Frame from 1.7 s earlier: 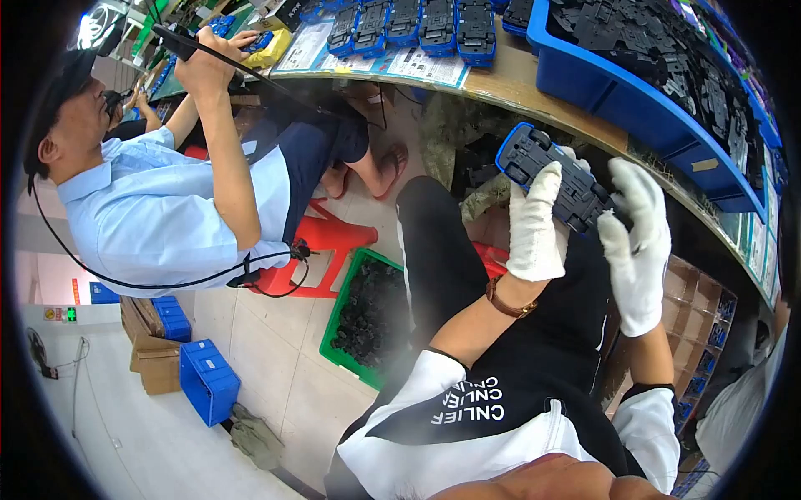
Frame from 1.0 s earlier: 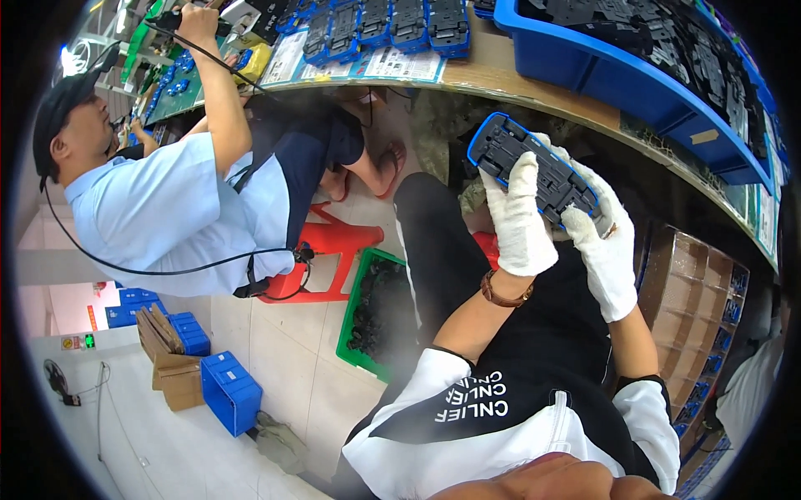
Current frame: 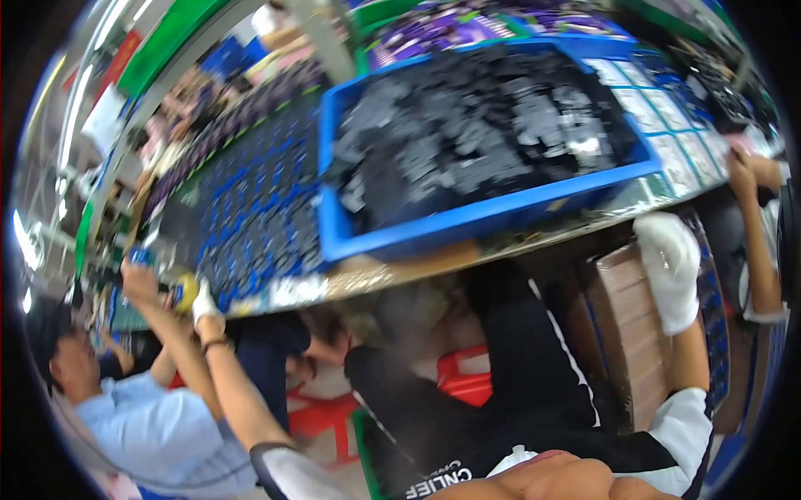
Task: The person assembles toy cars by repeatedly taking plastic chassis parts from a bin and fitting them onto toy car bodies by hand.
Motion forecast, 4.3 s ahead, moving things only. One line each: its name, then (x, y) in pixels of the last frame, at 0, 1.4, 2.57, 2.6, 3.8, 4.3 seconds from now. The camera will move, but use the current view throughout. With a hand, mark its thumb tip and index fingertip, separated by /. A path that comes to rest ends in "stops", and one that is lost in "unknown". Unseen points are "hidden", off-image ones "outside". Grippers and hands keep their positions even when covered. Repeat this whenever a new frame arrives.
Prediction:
black plastic chassis plate: hidden (712, 234) (631, 343) (627, 344) (611, 150) hidden
blue toy car body: hidden (661, 118) (661, 118) (661, 118) (661, 118) (641, 118)
left hand: (203, 275)/(199, 276) (350, 325)/(359, 319) (580, 341)/(598, 312) (584, 340)/(598, 315) (558, 325)/(564, 314) (537, 313)/(545, 301)
right hand: (649, 241)/(646, 229) (717, 233)/(722, 218) (663, 374)/(658, 376) (659, 376)/(655, 377) (612, 133)/(604, 143) (648, 133)/(645, 124)

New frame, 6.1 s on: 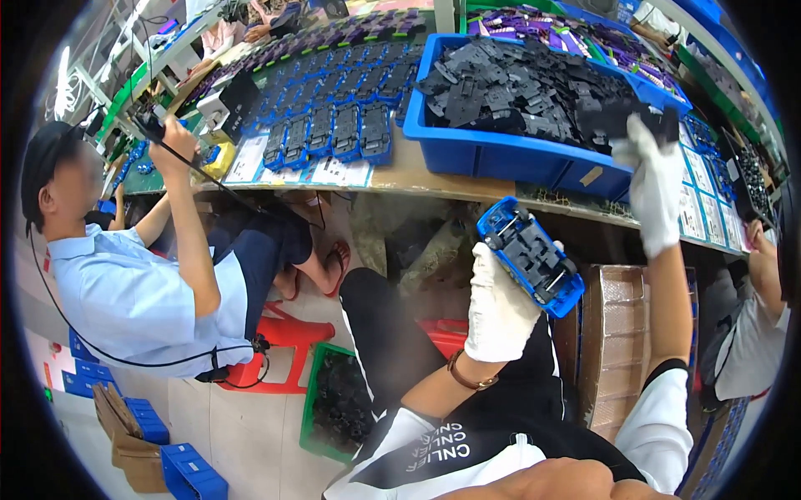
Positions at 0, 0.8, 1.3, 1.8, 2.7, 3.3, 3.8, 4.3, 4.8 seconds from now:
blue toy car body: (531, 256) (532, 264) (516, 251) (502, 246) (505, 249) (247, 133) hidden hidden hidden
black plastic chassis plate: (626, 125) (563, 222) (566, 221) (507, 245) (510, 250) (247, 131) hidden hidden hidden
blue toy car body: (659, 106) (659, 106) (659, 106) (659, 106) (659, 106) (659, 106) (659, 106) (650, 106) (698, 113)
left hand: (474, 245)/(519, 217) (473, 241)/(526, 226) (464, 241)/(513, 218) (498, 255)/(505, 229) (510, 247)/(511, 229) (251, 158)/(246, 146) (225, 153)/(219, 154) (295, 166)/(299, 159) (483, 201)/(492, 179)
right hand: (626, 119)/(626, 118) (574, 240)/(567, 199) (576, 254)/(580, 222) (520, 279)/(524, 248) (531, 283)/(544, 252) (593, 289)/(591, 275) (698, 206)/(702, 194) (643, 124)/(646, 119) (704, 149)/(707, 142)

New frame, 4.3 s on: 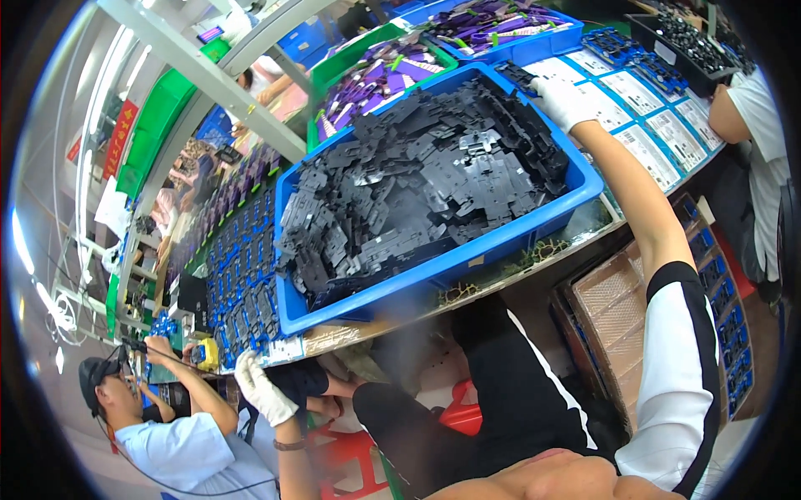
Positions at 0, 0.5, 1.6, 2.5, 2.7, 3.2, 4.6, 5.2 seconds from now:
blue toy car body: (522, 79) (562, 62) (456, 388) (410, 414) (395, 410) (391, 421) (396, 415) (388, 417)
black plastic chassis plate: hidden hidden (488, 183) (473, 247) (449, 350) (429, 389) (430, 388) (421, 390)
left hand: (249, 364)/(250, 355) (356, 373)/(361, 341) (412, 379)/(453, 365) (372, 391)/(424, 362) (370, 385)/(415, 345) (383, 404)/(420, 358) (413, 389)/(406, 369) (402, 386)/(395, 371)
right hand: (533, 100)/(532, 90) (606, 91)/(605, 76) (509, 163)/(477, 156) (520, 273)/(495, 227) (482, 372)/(462, 345) (452, 408)/(430, 393) (455, 416)/(466, 366) (459, 408)/(461, 366)

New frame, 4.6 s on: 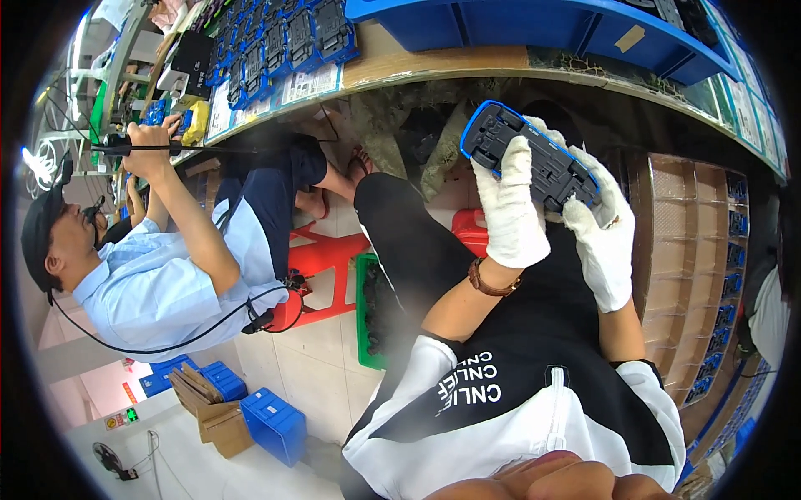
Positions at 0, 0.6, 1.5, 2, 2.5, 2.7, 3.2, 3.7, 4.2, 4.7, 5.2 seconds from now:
blue toy car body: (531, 159) (510, 160) (516, 170) (332, 155) hidden hidden hidden hidden hidden hidden hidden
black plastic chassis plate: (533, 160) (515, 161) (518, 171) (325, 157) hidden hidden hidden hidden hidden hidden hidden
blue toy car body: hidden hidden hidden hidden (739, 68) (739, 68) (742, 80) (632, 116) (531, 152) (529, 159) (533, 179)
black plastic chassis plate: hidden hidden hidden hidden hidden hidden hidden hidden outside hidden (580, 108)
left hand: (526, 146)/(512, 122) (503, 142)/(489, 123) (473, 132)/(482, 124) (320, 163)/(324, 143) (212, 113)/(212, 115) (190, 130)/(186, 129) (272, 126)/(272, 109) (611, 110)/(583, 57) (426, 149)/(498, 102) (428, 148)/(496, 108) (413, 166)/(501, 117)
right hand: (572, 205)/(574, 155) (573, 197)/(565, 153) (557, 200)/(560, 168) (520, 217)/(514, 173) (704, 184)/(704, 173) (764, 148)/(761, 138) unknown

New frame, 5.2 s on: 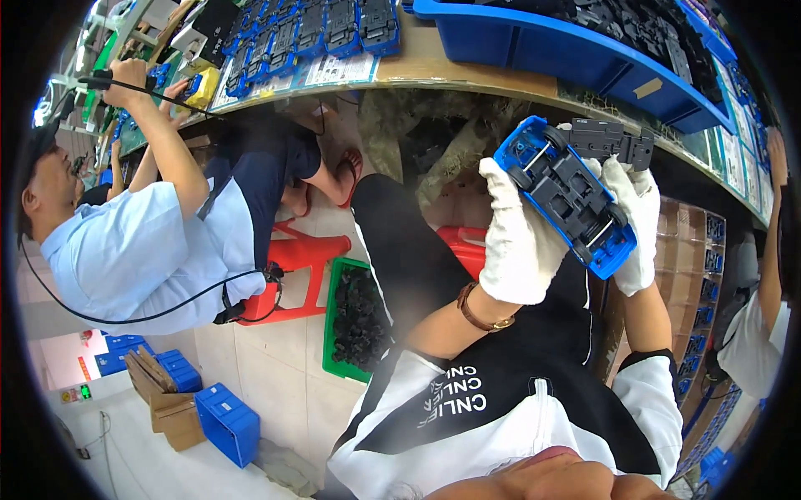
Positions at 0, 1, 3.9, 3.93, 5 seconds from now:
blue toy car body: (566, 196) (559, 181) hidden hidden hidden
black plastic chassis plate: (608, 142) (567, 178) hidden hidden hidden
blue toy car body: hidden hidden (702, 78) (700, 76) (659, 180)
left hand: (473, 165)/(547, 138) (507, 174)/(546, 135) (284, 132)/(288, 126) (291, 129)/(296, 124) (608, 127)/(649, 139)
right hand: (609, 160)/(604, 155) (573, 222)/(588, 181) (685, 98)/(687, 69) (684, 99)/(686, 70) (674, 258)/(687, 217)

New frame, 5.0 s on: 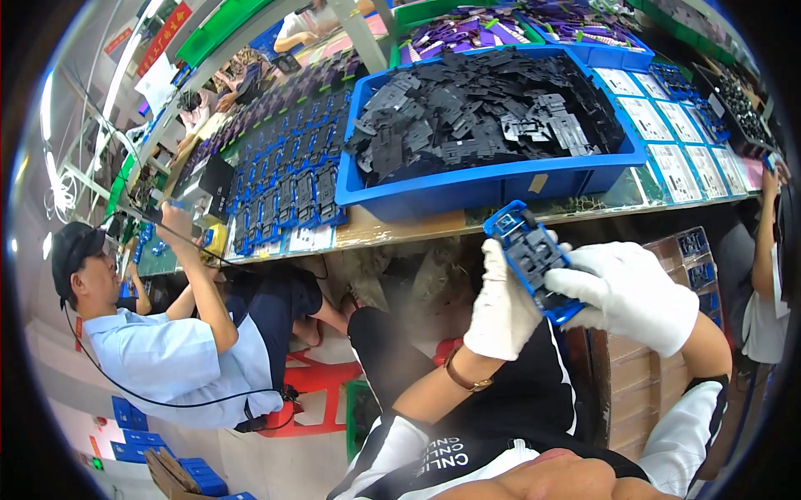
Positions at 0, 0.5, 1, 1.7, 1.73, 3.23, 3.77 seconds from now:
blue toy car body: (536, 262) (459, 291) (469, 305) (474, 304) (474, 304) (434, 301) (286, 290)
black plastic chassis plate: hidden (560, 113) (538, 199) (493, 258) (498, 247) (436, 302) (282, 291)
left hand: (473, 242)/(536, 225) (403, 287)/(455, 257) (410, 295)/(472, 266) (419, 295)/(471, 266) (417, 295)/(469, 266) (426, 292)/(426, 275) (285, 293)/(283, 281)
right hand: (571, 320)/(565, 284) (563, 131)/(572, 99) (563, 203)/(560, 201) (520, 274)/(498, 253) (522, 272)/(506, 247) (462, 326)/(474, 290) (468, 327)/(465, 302)

